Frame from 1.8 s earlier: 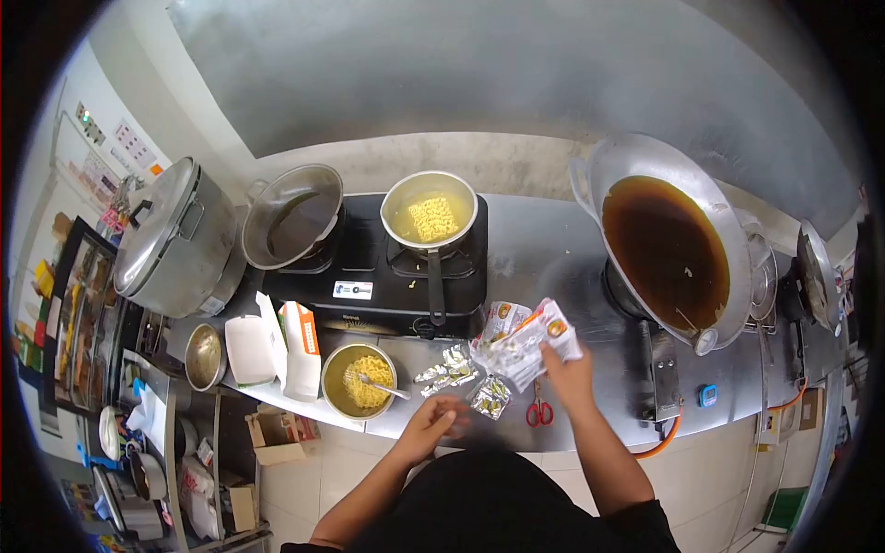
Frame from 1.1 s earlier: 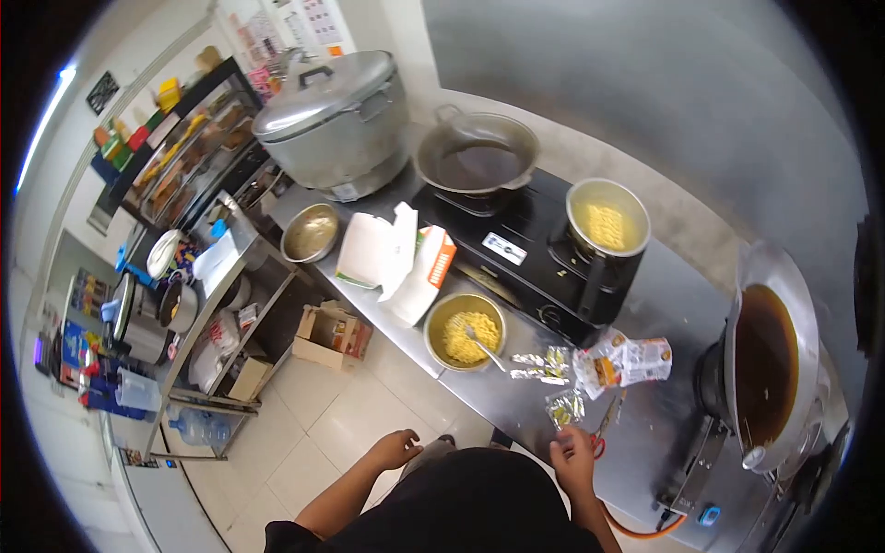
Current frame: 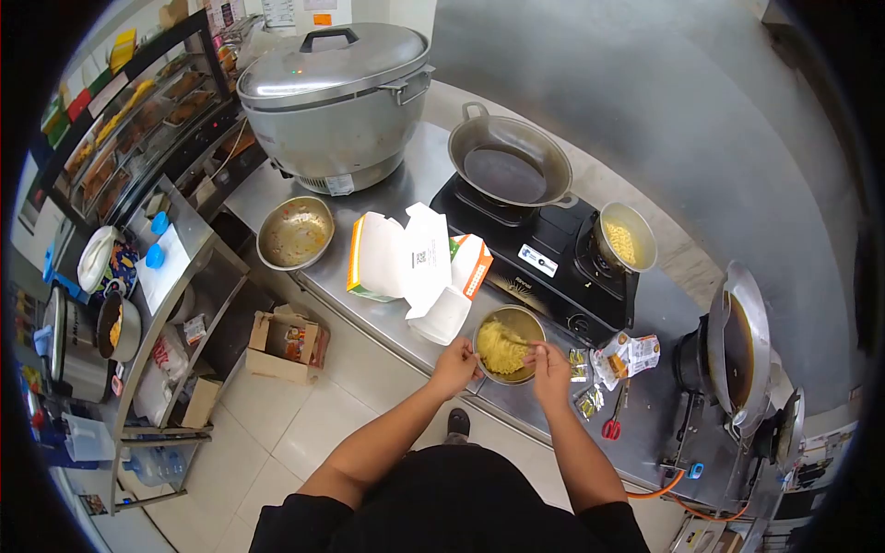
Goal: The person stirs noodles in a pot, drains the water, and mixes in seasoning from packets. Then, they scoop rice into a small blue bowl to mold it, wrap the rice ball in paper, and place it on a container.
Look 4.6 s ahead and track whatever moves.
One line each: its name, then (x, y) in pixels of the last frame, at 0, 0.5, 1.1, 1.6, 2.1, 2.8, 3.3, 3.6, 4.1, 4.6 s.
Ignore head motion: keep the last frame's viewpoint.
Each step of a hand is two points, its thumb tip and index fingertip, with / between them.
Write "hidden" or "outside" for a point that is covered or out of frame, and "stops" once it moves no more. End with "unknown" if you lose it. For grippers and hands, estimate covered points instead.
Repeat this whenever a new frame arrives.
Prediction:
metal fork: (520, 343) (546, 342) (535, 361) (538, 336) (543, 332) (535, 347) (549, 341) (527, 343) (536, 336) (547, 341)
right hand: (537, 351)/(532, 348) (564, 349)/(559, 345) (544, 364)/(539, 361) (573, 334)/(561, 334) (561, 328)/(553, 328) (556, 338)/(545, 340) (576, 339)/(568, 337) (550, 337)/(537, 336) (559, 331)/(551, 332) (571, 345)/(565, 342)

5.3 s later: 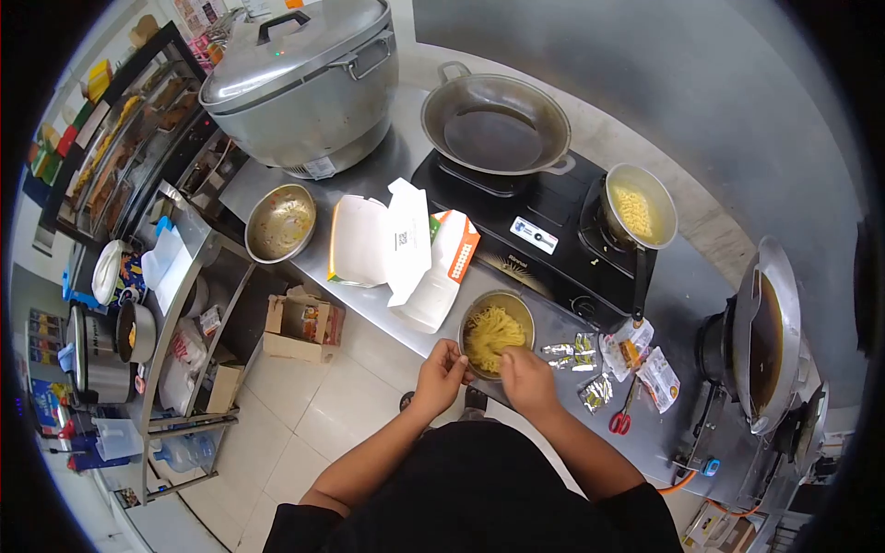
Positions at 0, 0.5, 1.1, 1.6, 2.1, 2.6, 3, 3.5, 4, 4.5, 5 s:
metal fork: (501, 354) (509, 314) (519, 349) (538, 337) (514, 355) (540, 328) (513, 370) (525, 340) (503, 350) (515, 375) (506, 349)
left hand: (465, 357)/(461, 356) (455, 354)/(453, 351) (448, 352)/(444, 350) (451, 359)/(447, 358) (453, 354)/(448, 353) (460, 362)/(457, 360) (457, 355)/(452, 355) (466, 364)/(462, 361) stops
right hand: (504, 354)/(502, 347) (514, 323)/(516, 316) (535, 361)/(533, 353) (574, 334)/(565, 333) (533, 367)/(526, 360) (561, 343)/(556, 337) (533, 380)/(528, 375) (552, 336)/(538, 335) (519, 361)/(514, 355) (534, 380)/(527, 378) (529, 350)/(522, 348)

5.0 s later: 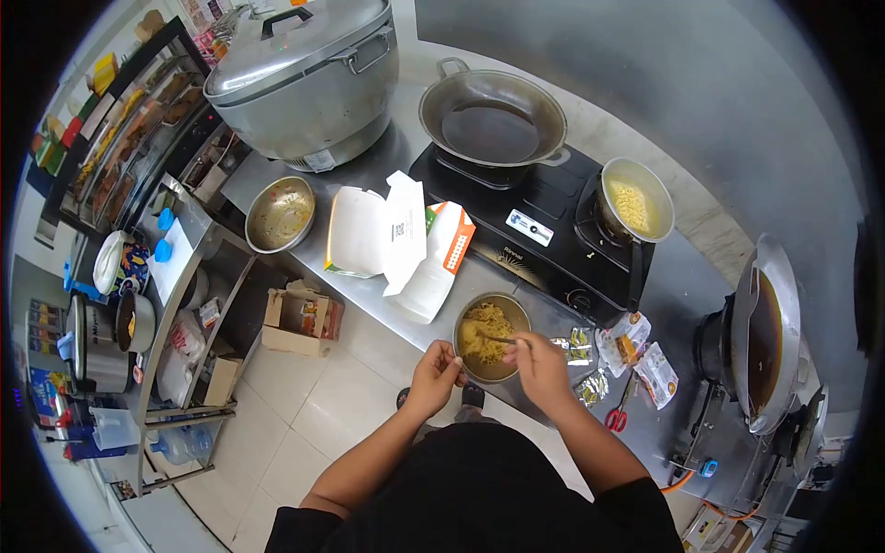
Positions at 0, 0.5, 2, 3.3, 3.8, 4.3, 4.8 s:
metal fork: (499, 339) (523, 317) (532, 315) (540, 324) (499, 332) (504, 350) (521, 345)
left hand: (458, 357)/(453, 357) (453, 357)/(449, 355) (460, 349)/(456, 347) (450, 347)/(447, 345) stops
right hand: (522, 340)/(515, 338) (543, 317)/(535, 312) (550, 321)/(546, 317) (566, 323)/(554, 323) (517, 331)/(509, 331) (515, 359)/(509, 349) (545, 341)/(536, 340)

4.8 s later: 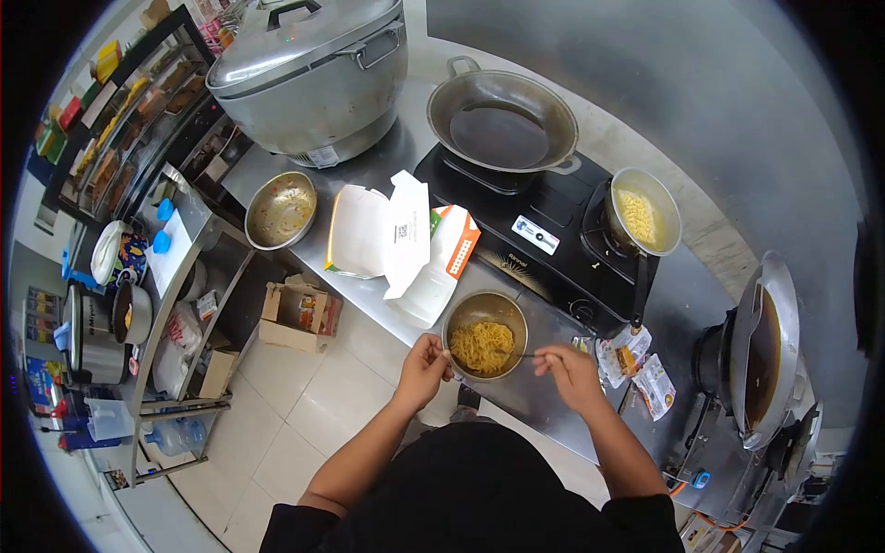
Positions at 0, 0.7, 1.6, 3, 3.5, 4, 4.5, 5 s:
metal fork: (523, 355) (533, 337) (526, 331) (534, 350) (523, 366) (533, 337) (534, 354) (516, 343)
right hand: (547, 353)/(537, 351) (566, 332)/(553, 333) (548, 330)/(541, 330) (556, 359)/(551, 354) (545, 375)/(540, 370) (550, 344)/(548, 339) (568, 347)/(559, 348) (553, 340)/(544, 337)

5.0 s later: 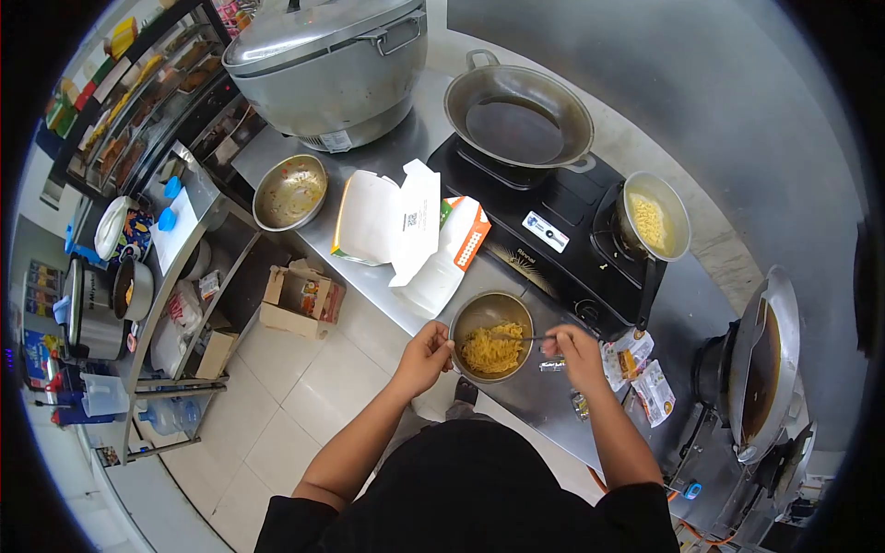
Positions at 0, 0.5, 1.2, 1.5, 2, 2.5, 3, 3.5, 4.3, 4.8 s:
steel bowl of noodles: (492, 336) (500, 328) (494, 333) (489, 336) (493, 334) (498, 335) (495, 333) (489, 342) (420, 368) hidden
metal fork: (520, 339) (544, 334) (560, 327) (543, 337) (527, 354) (536, 324) (535, 354) (551, 340) hidden hidden
left hand: (452, 343)/(450, 340) (458, 342)/(455, 338) (453, 343)/(451, 340) (452, 350)/(449, 348) (455, 346)/(452, 344) (457, 351)/(453, 348) (454, 348)/(451, 345) (452, 351)/(448, 350) (222, 372)/(227, 370) (182, 424)/(186, 424)
right hand: (557, 338)/(548, 334) (570, 340)/(563, 338) (602, 325)/(587, 324) (565, 347)/(560, 342) (537, 361)/(536, 353) (552, 339)/(549, 331) (563, 358)/(553, 355) (592, 340)/(579, 340) (387, 317)/(407, 287) (168, 281)/(163, 272)

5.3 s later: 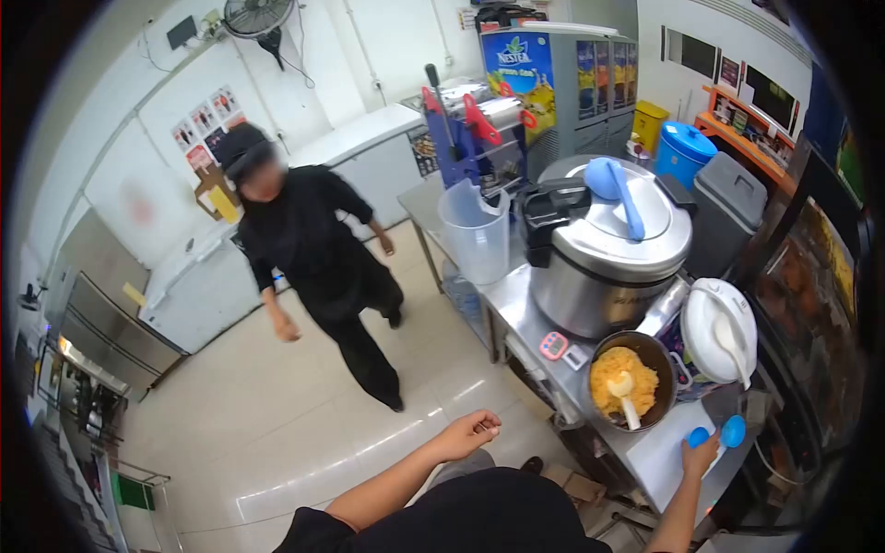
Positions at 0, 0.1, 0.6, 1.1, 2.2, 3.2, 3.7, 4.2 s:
small blue bowl: (698, 438) (703, 437) (613, 362) (576, 346) (586, 332) (635, 356) (634, 357) (643, 366)
cream plastic rice paddle: (625, 395) (625, 395) (625, 395) (651, 375) (632, 387) (675, 363) (659, 372) (649, 372)
left hand: (490, 430)/(492, 425) (521, 419)/(525, 412) (608, 339)/(616, 346) (580, 328)/(579, 341) (593, 335)/(591, 322) (631, 320)/(646, 350) (641, 328)/(649, 354) (648, 335)/(657, 361)
right hand: (683, 443)/(719, 425) (694, 442)/(728, 426) (628, 377)/(668, 357) (657, 394)/(661, 390) (636, 392)/(638, 394) (688, 370)/(701, 373) (672, 376)/(692, 370) (661, 376)/(678, 383)

